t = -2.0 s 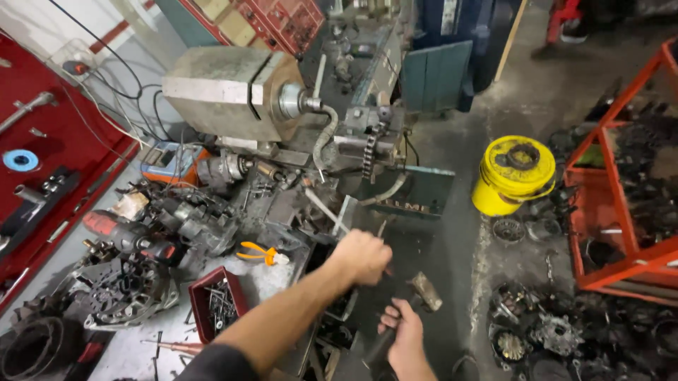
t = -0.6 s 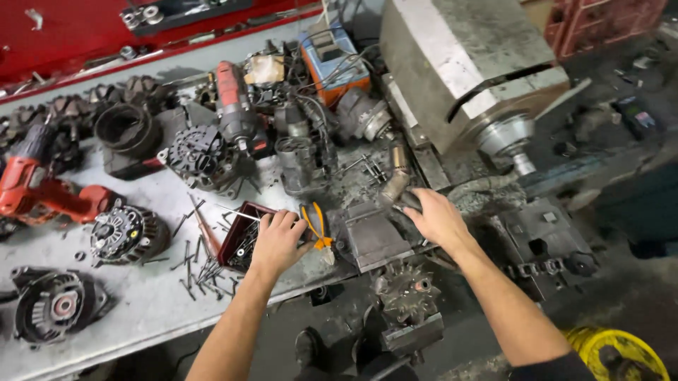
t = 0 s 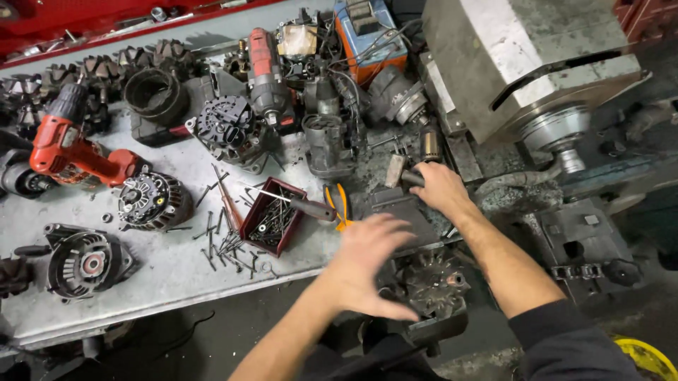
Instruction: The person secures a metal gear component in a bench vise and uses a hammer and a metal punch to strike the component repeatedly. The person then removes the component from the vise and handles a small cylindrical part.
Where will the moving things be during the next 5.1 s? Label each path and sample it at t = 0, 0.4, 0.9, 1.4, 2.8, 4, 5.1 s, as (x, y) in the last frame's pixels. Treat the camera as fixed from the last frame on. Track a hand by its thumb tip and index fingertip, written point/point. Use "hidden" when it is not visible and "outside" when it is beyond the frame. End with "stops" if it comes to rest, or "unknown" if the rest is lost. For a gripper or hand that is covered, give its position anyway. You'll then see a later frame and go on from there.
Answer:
small sledge hammer with dark handle: (409, 177) (420, 194) (424, 197) stops
gear-like metal alternator rotor: (432, 280) (437, 285) (439, 269) (435, 259) (427, 268) (429, 268) (433, 276)
steel vise handle bar: (408, 353) (408, 353) (415, 345) (425, 343) (437, 357) hidden (443, 342)
left hand: (410, 313)/(405, 232) (421, 325)/(450, 256) (416, 319)/(451, 250) (414, 312)/(447, 245) (415, 310)/(443, 245) (414, 306)/(439, 247) (413, 316)/(445, 255)
right hand: (412, 192)/(419, 171) (448, 211)/(459, 195) (436, 347)/(465, 331) (415, 363)/(419, 360) outside (412, 318)/(471, 289) (441, 363)/(442, 343)

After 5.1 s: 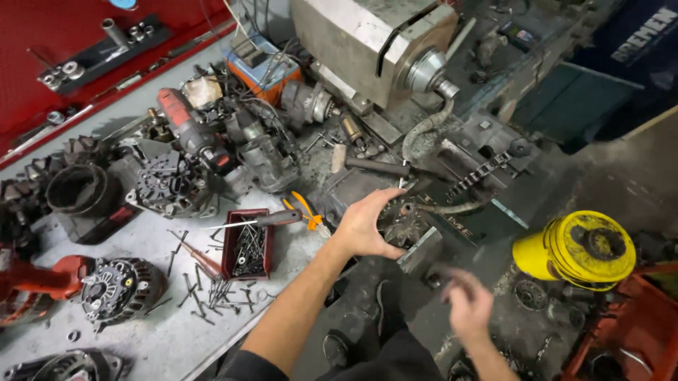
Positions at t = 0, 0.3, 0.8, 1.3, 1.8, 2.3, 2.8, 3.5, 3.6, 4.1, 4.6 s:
long screwdriver with black and red handle: (262, 220) (262, 220) (262, 220) (262, 220) (262, 220) (262, 220) (262, 220) (262, 220) (262, 220) (265, 228) (277, 218)
steel vise handle bar: (438, 279) (415, 306) (412, 303) (420, 296) (416, 294) (423, 297) (429, 299) (430, 292) (432, 293) (430, 303) (427, 301)
left hand: (403, 252)/(403, 192) (403, 256)/(404, 195) (406, 254)/(403, 193) (409, 251)/(404, 190) (393, 261)/(374, 211) (408, 317)/(390, 329) (433, 325)/(399, 328) (428, 330)/(433, 320) (431, 329)/(437, 320) (285, 251)/(263, 220) (277, 234)/(280, 212)
right hand: (444, 294)/(437, 278) (402, 332)/(393, 324) (406, 325)/(397, 318) (417, 304)/(412, 282) (405, 297)/(401, 295) (413, 296)/(401, 311) (424, 282)/(407, 299) (438, 309)/(425, 303) (441, 304)/(429, 302) (440, 303)/(440, 315) (405, 311)/(402, 286)

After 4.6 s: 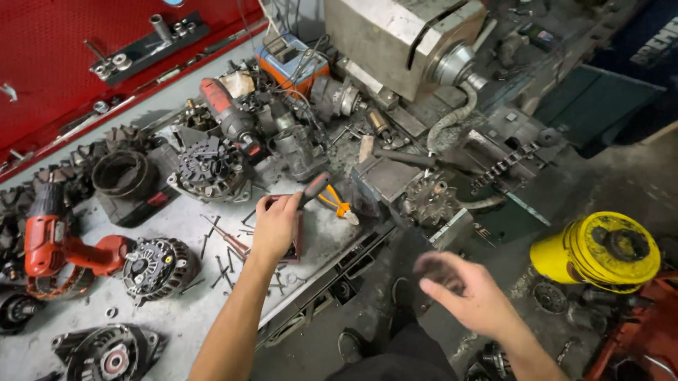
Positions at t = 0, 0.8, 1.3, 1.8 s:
long screwdriver with black and red handle: (301, 200) (461, 251) (451, 261) (453, 261)
steel vise handle bar: (445, 277) (435, 283) stops
left hand: (299, 217)/(303, 196) (456, 278)/(476, 266) (428, 227)/(420, 168) (425, 223)/(419, 166)
right hand: (424, 286)/(421, 264) (472, 287)/(473, 282) (460, 275)/(459, 276) (461, 275)/(460, 278)

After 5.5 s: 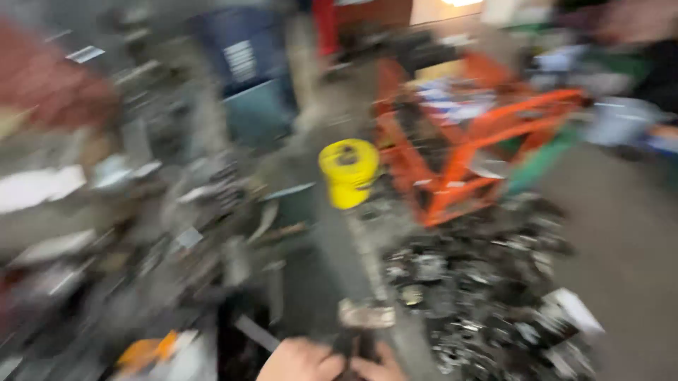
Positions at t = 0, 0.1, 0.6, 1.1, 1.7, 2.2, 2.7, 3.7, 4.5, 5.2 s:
small sledge hammer with dark handle: hidden (359, 326) (355, 315) (360, 312) (357, 310) (324, 305) (312, 243) (313, 265) (336, 314) (316, 344)
long screwdriver with black and red handle: (273, 343) (260, 334) (254, 281) (241, 278) (238, 282) (237, 274) (237, 276) (240, 278) (238, 284) (226, 288)
left hand: (331, 375)/(327, 366) (327, 378)/(319, 357) (308, 317)/(308, 305) (287, 312)/(288, 300) (278, 309)/(280, 301) (284, 300)/(283, 287) (288, 304)/(281, 292) (284, 311)/(280, 300) (274, 318)/(275, 308) (270, 321)/(264, 312)

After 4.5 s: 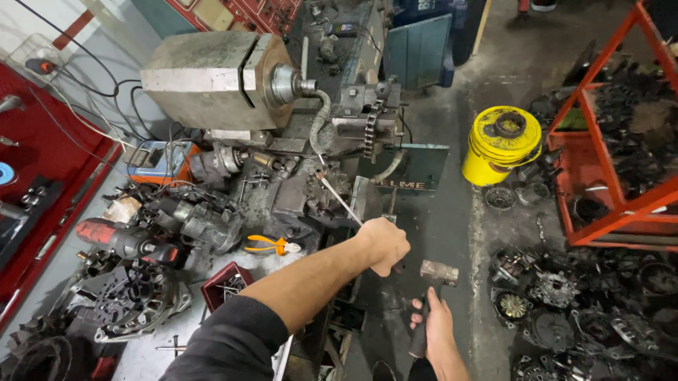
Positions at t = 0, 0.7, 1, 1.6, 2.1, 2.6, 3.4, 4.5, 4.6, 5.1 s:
small sledge hammer with dark handle: (433, 291) (399, 305) (395, 313) (399, 316) (392, 312) (406, 310) (395, 305) (420, 311) (417, 309) (317, 285)
long screwdriver with black and red handle: (358, 221) (338, 218) (336, 221) (342, 232) (345, 229) (345, 230) (347, 230) (352, 234) (351, 246) (280, 346)
left hand: (380, 267)/(383, 258) (375, 268)/(373, 257) (366, 266)/(369, 259) (357, 276)/(364, 268) (358, 271)/(366, 263) (360, 273)/(369, 264) (361, 272)/(370, 262) (374, 283)/(378, 273) (379, 298)/(380, 288) (272, 368)/(269, 345)
right hand: (431, 289)/(426, 294) (390, 306)/(393, 312) (375, 319)/(379, 326) (381, 314)/(386, 319) (384, 309)/(388, 315) (387, 309)/(392, 312) (390, 307)/(396, 313) (408, 308)/(413, 320) (407, 312)/(410, 320) (303, 308)/(301, 283)

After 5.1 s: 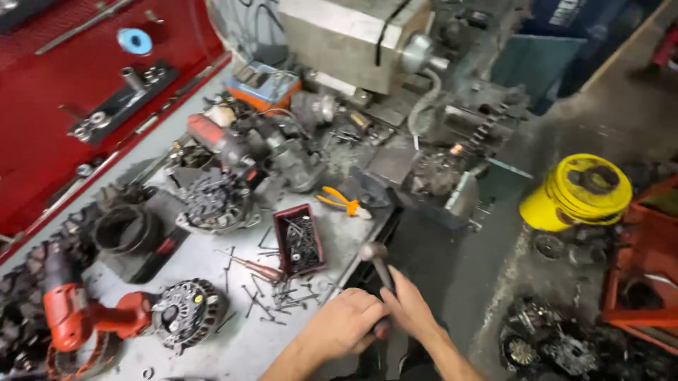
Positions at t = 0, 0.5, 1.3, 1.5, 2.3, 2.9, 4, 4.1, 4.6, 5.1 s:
small sledge hammer with dark handle: (381, 270) (347, 224) (354, 236) stops
long screwdriver with black and red handle: (355, 312) (316, 257) (347, 213) (344, 212) (341, 205) stops
small cylindrical copper slip ring: (456, 150) (456, 150) (456, 150) (456, 150) (425, 202) (349, 259) (354, 267) (353, 267) (354, 270) (351, 277)
left hand: (377, 336)/(385, 317) (345, 304)/(350, 282) (380, 213)/(381, 210) (373, 206)/(374, 198) (404, 215)/(408, 213) (317, 276)/(328, 277) (324, 285)/(334, 287) (324, 286)/(334, 287) (323, 286)/(333, 288) (333, 294)/(337, 298)
right hand: (386, 289)/(389, 267) (353, 238)/(353, 217) (495, 237)/(485, 237) (489, 175)/(485, 153) (432, 195)/(423, 179) (349, 253)/(343, 243) (354, 256)/(345, 251) (355, 257)/(345, 249) (356, 261)/(347, 251) (349, 269)/(342, 260)

